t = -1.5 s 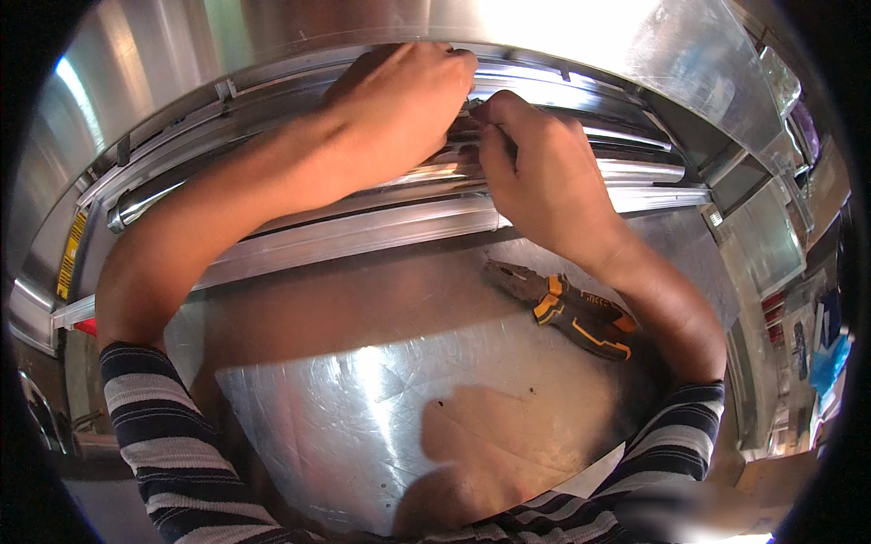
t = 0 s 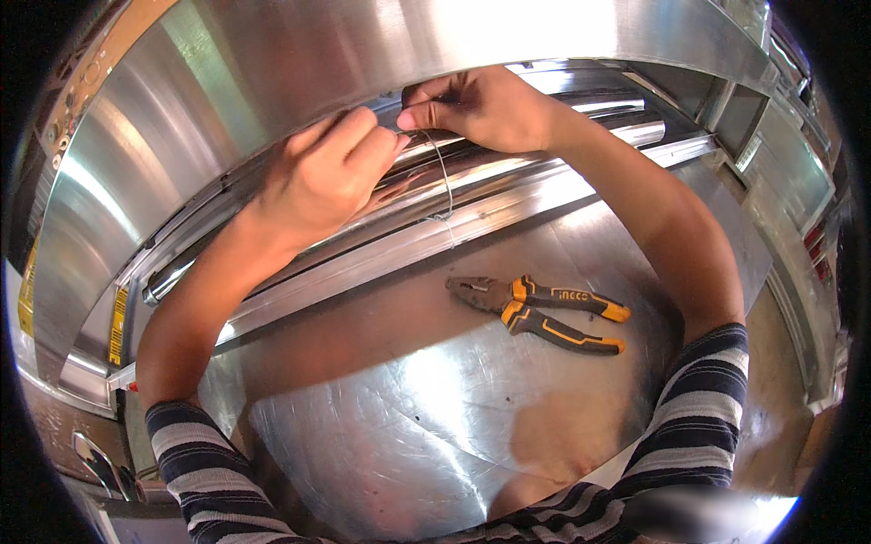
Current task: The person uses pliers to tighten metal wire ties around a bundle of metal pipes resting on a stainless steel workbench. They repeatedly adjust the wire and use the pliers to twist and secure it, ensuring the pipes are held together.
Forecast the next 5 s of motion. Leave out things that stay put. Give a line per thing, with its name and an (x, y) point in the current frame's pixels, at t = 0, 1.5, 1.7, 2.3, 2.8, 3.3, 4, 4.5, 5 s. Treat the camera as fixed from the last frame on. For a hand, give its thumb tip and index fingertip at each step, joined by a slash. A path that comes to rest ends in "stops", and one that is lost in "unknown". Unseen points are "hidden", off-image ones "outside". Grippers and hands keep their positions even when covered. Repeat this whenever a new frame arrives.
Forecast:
thin metal tie wire: (441, 166) (451, 181) (458, 175) (508, 236) (500, 188) (487, 193) (470, 213) stops
bundle of shiny steel pipes: (415, 170) (415, 170) (415, 170) (415, 170) (415, 170) (387, 176) (369, 189) (360, 214) (332, 210)
left hand: (399, 149)/(386, 147) (406, 127)/(403, 123) (429, 114)/(425, 125) (396, 79)/(391, 101) (395, 74)/(388, 96) (384, 72)/(379, 93) (410, 89)/(401, 88) (435, 106)/(417, 116) (451, 123)/(429, 124)
right hand: (399, 128)/(406, 129) (434, 131)/(435, 117) (449, 136)/(448, 119) (491, 225)/(488, 212) (480, 206)/(480, 164) (474, 236)/(449, 135) (476, 206)/(444, 115) (492, 207)/(461, 105) (499, 202)/(481, 100)

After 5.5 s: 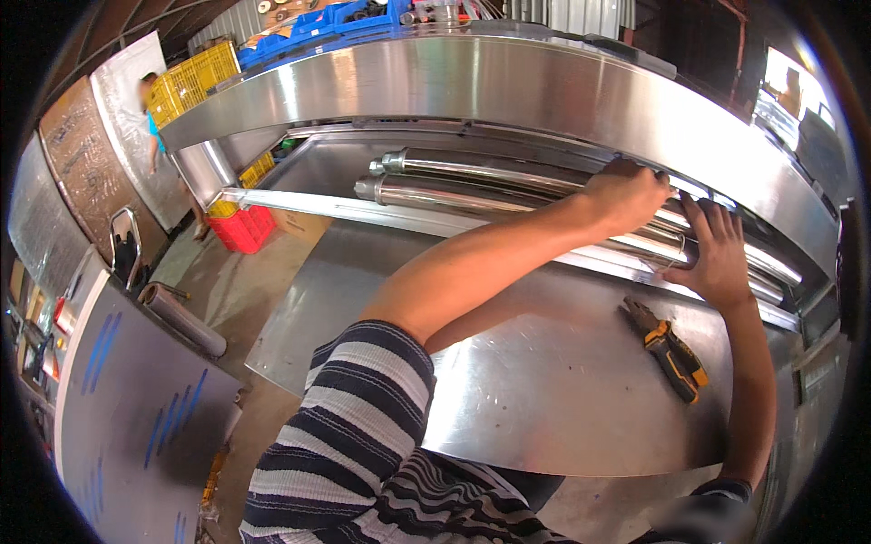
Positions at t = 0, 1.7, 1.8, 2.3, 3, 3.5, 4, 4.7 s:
bundle of shiny steel pipes: (592, 211) (596, 196) (595, 197) (599, 202) (613, 220) (614, 222) stops
left hand: (663, 204)/(651, 191) (668, 206)/(666, 199) (669, 209)/(666, 204) (666, 198)/(662, 197) (659, 194)/(641, 194) (656, 185)/(645, 184) (653, 197)/(645, 190) (641, 207)/(651, 190)
right hand: (666, 277)/(691, 195) (791, 236)/(785, 219) (791, 237)/(785, 223) (795, 250)/(786, 244) (785, 239)/(793, 258) (667, 232)/(671, 237) (672, 219)/(669, 227) (662, 212)/(668, 230)

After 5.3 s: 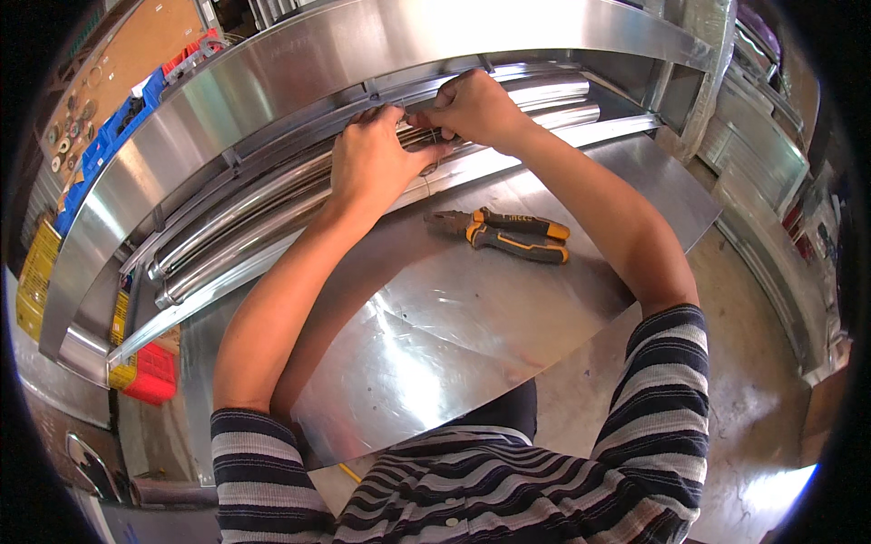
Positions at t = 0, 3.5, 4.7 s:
thin metal tie wire: (438, 147) hidden (426, 124)
left hand: (448, 151)/(406, 119) (360, 98)/(369, 86) (404, 104)/(398, 111)
right hand: (416, 123)/(444, 127) (364, 122)/(366, 122) (422, 132)/(439, 137)

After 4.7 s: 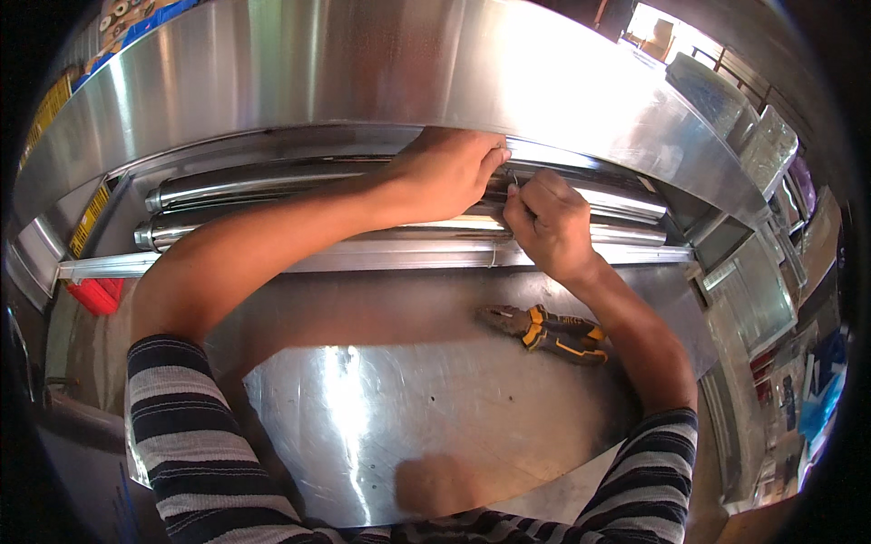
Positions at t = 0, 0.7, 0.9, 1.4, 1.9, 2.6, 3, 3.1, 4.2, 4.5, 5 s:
thin metal tie wire: (513, 185) (514, 203) (516, 206) (518, 209) (513, 190) (516, 224) (517, 225) (519, 226) (506, 206) stops
left hand: (507, 157)/(491, 157) (492, 163)/(468, 177) (488, 167)/(474, 165) (492, 186)/(489, 173) (492, 179)/(506, 174) (491, 171)/(500, 167) (494, 170)/(500, 159) (500, 165)/(497, 160) (482, 168)/(482, 164) (484, 171)/(483, 163) (483, 180)/(479, 177)
right hand: (509, 195)/(526, 210) (517, 189)/(537, 207) (518, 182)/(537, 202) (517, 185)/(526, 197) (513, 201)/(529, 211) (525, 184)/(528, 178) (519, 188)/(531, 189) (518, 192)/(527, 190) (500, 186)/(509, 187) (505, 183)/(507, 186) (499, 172)/(513, 187)

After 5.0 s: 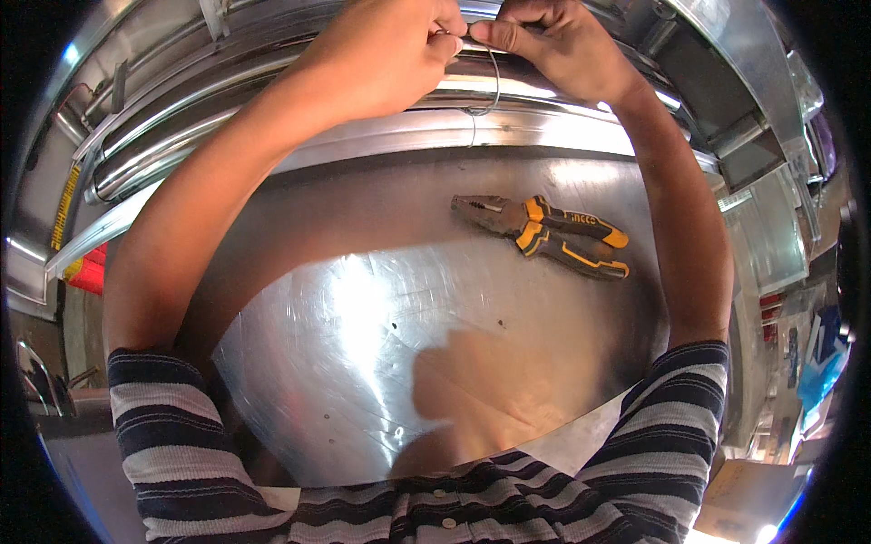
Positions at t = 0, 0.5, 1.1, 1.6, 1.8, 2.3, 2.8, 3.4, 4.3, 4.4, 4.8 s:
thin metal tie wire: (494, 73) (506, 75) (512, 76) (508, 80) (519, 91) (495, 84) (510, 92) (487, 81) (508, 94) (509, 94) (517, 87)
left hand: (452, 38)/(449, 38) (473, 32)/(456, 47) (460, 39)/(422, 49) (462, 27)/(425, 38) (471, 36)/(438, 51) (426, 19)/(421, 35) (444, 26)/(430, 39) (444, 31)/(432, 46) (486, 29)/(466, 56) (481, 26)/(463, 49) (470, 34)/(484, 22)
right hand: (477, 33)/(500, 53) (481, 31)/(495, 37) (474, 24)/(470, 18) (471, 12)/(476, 13) (478, 8)/(475, 12) (474, 9)/(475, 12) (458, 72)/(461, 40) (499, 56)/(494, 46) (521, 79)/(537, 78) (524, 78)/(537, 76) (521, 74)/(524, 67)

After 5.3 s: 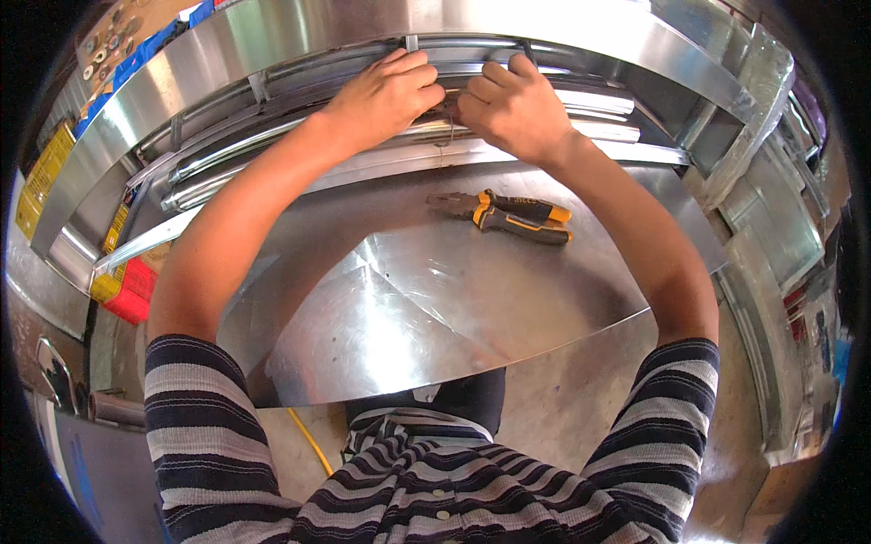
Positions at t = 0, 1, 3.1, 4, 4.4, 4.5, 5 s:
black and orange pliers: (499, 215) (499, 215) (454, 120) (464, 105) (468, 113) (473, 117) (451, 158)
thin metal tie wire: (452, 117) (449, 125) (430, 122) (436, 114) (443, 113) (447, 108) (439, 104)
bundle of shiny steel pipes: (406, 122) (406, 122) (374, 132) (375, 126) stops
left hand: (426, 104)/(423, 100) (436, 96)/(418, 95) (443, 150)/(427, 90) stops
right hand: (476, 114)/(477, 112) (483, 109)/(493, 94) (457, 87)/(482, 119) (459, 81)/(499, 117) (474, 127)/(511, 126) (475, 128)/(508, 127) (450, 134)/(462, 155)

